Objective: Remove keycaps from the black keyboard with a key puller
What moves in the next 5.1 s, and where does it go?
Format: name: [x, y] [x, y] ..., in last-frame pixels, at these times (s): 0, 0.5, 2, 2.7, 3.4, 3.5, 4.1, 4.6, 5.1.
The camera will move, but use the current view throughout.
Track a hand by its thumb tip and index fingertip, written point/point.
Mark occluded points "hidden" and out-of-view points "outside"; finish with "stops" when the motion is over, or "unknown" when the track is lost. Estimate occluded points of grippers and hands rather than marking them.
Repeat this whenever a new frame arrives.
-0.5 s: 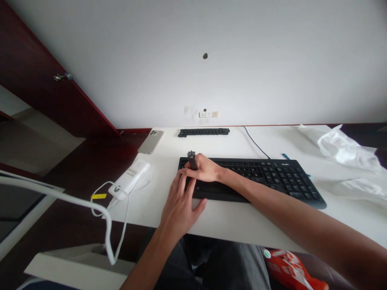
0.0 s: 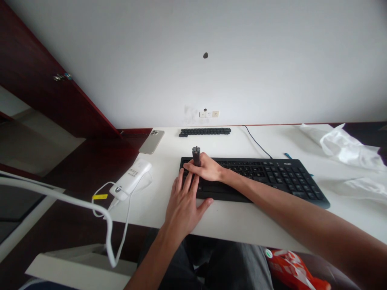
black key puller: [197, 158] [197, 155] [197, 154] [196, 153] [207, 142] [209, 141] [219, 135] [222, 133] [221, 133]
black keycap: hidden hidden hidden hidden hidden hidden [196, 174] [188, 137] [189, 137]
left hand: [210, 198]/[199, 172] [211, 198]/[199, 172] [211, 198]/[199, 171] [210, 198]/[199, 171] [209, 198]/[198, 169] [209, 198]/[196, 168] [197, 175]/[198, 173] [191, 137]/[190, 136] [192, 139]/[191, 136]
right hand: [184, 166]/[198, 172] [185, 164]/[199, 169] [186, 161]/[200, 166] [186, 161]/[200, 166] [192, 148]/[201, 158] [193, 146]/[204, 155] [201, 137]/[212, 147] stops

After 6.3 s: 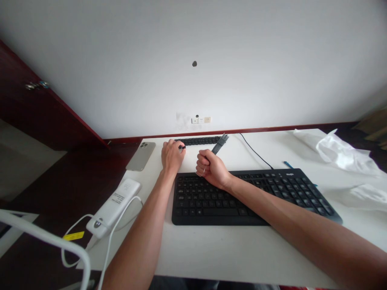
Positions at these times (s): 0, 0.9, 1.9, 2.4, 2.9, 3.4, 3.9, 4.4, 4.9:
black key puller: [217, 147] [217, 148] [216, 148] [216, 148] [217, 147] [217, 148] [241, 161] [238, 164] [238, 165]
left hand: [183, 149]/[184, 147] [181, 149]/[180, 149] [182, 149]/[183, 150] [185, 150]/[187, 148] [183, 148]/[185, 145] [180, 145]/[182, 146] [166, 145]/[169, 144] [178, 149]/[183, 144] [180, 150]/[185, 147]
right hand: [198, 152]/[210, 164] [198, 152]/[209, 164] [197, 152]/[209, 164] [197, 152]/[209, 164] [197, 152]/[208, 164] [196, 150]/[195, 161] [226, 152]/[217, 164] [219, 157]/[217, 167] [219, 158]/[217, 168]

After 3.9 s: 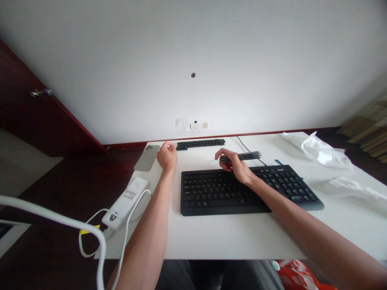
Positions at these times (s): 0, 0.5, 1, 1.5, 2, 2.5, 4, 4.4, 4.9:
black key puller: [239, 157] [237, 160] [236, 161] [235, 162] [236, 163] [226, 165] [217, 173] [214, 182] [216, 189]
left hand: [171, 146]/[174, 146] [182, 150]/[186, 146] [183, 152]/[188, 148] [182, 149]/[186, 145] [220, 202]/[209, 178] [218, 211]/[209, 189] [219, 214]/[205, 186] [217, 214]/[205, 182] [215, 211]/[205, 188]
right hand: [226, 150]/[219, 161] [221, 154]/[219, 164] [220, 155]/[218, 165] [220, 156]/[219, 165] [218, 157]/[216, 157] [210, 165]/[218, 176] [199, 178]/[206, 188] [196, 187]/[207, 191] [198, 188]/[206, 193]

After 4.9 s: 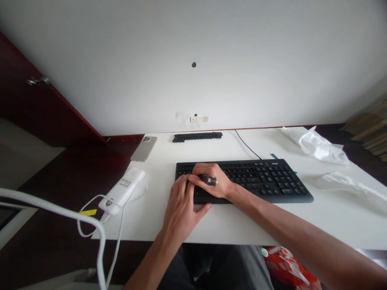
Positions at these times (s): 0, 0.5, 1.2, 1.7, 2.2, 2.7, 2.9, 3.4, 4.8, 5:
black key puller: [207, 180] [206, 174] [201, 195] [200, 201] [200, 203] [201, 203] [205, 207] [207, 182] [224, 155] [223, 156]
left hand: [206, 200]/[198, 179] [206, 202]/[201, 183] [213, 200]/[205, 181] [212, 201]/[206, 179] [212, 201]/[205, 178] [212, 201]/[206, 180] [210, 201]/[206, 178] [214, 201]/[201, 177] [188, 143]/[189, 141] [187, 141]/[189, 139]
right hand: [189, 178]/[198, 184] [188, 173]/[202, 183] [186, 184]/[195, 190] [187, 186]/[192, 191] [187, 188]/[192, 192] [188, 188]/[193, 192] [190, 187]/[195, 193] [193, 171]/[203, 184] [209, 151]/[217, 165] [208, 152]/[217, 165]

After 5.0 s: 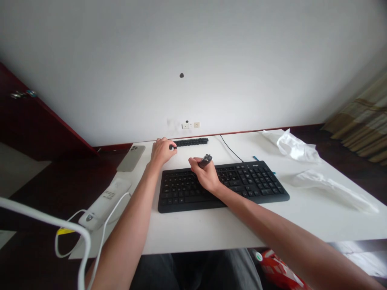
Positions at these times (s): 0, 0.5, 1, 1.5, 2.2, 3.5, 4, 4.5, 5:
black key puller: [204, 162] [204, 162] [204, 163] [203, 163] [203, 164] [212, 157] [208, 157] [201, 159] [199, 160]
left hand: [174, 149]/[176, 147] [174, 150]/[177, 149] [172, 150]/[175, 149] [172, 149]/[174, 148] [172, 149]/[173, 146] [192, 184]/[186, 178] [199, 208]/[191, 186] [199, 209]/[191, 186] [198, 207]/[187, 188]
right hand: [190, 158]/[199, 171] [188, 159]/[199, 171] [188, 159]/[197, 172] [187, 160]/[196, 173] [187, 161]/[196, 173] [198, 151]/[196, 163] [192, 155]/[192, 161] [185, 161]/[186, 169] [183, 165]/[185, 173]

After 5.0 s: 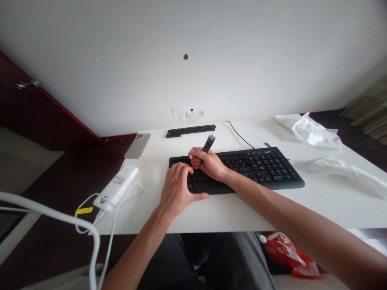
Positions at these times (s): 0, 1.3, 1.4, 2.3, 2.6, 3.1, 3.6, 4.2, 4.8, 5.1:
black key puller: [208, 145] [202, 173] [201, 178] [204, 188] [203, 181] [215, 148] [218, 142] [213, 143] stops
black keycap: hidden hidden hidden hidden hidden hidden [194, 171] [184, 141] [183, 140] [181, 139]
left hand: [206, 193]/[195, 174] [207, 193]/[199, 174] [209, 193]/[200, 174] [207, 194]/[203, 175] [208, 193]/[200, 175] [208, 192]/[200, 168] [196, 171]/[198, 171] [185, 139]/[185, 140] [184, 142]/[185, 141] [182, 139]/[184, 140]
right hand: [191, 150]/[193, 159] [184, 173]/[202, 175] [185, 176]/[203, 178] [188, 179]/[202, 183] [187, 176]/[202, 180] [201, 146]/[209, 158] [205, 141]/[213, 152] [202, 143]/[211, 153] stops

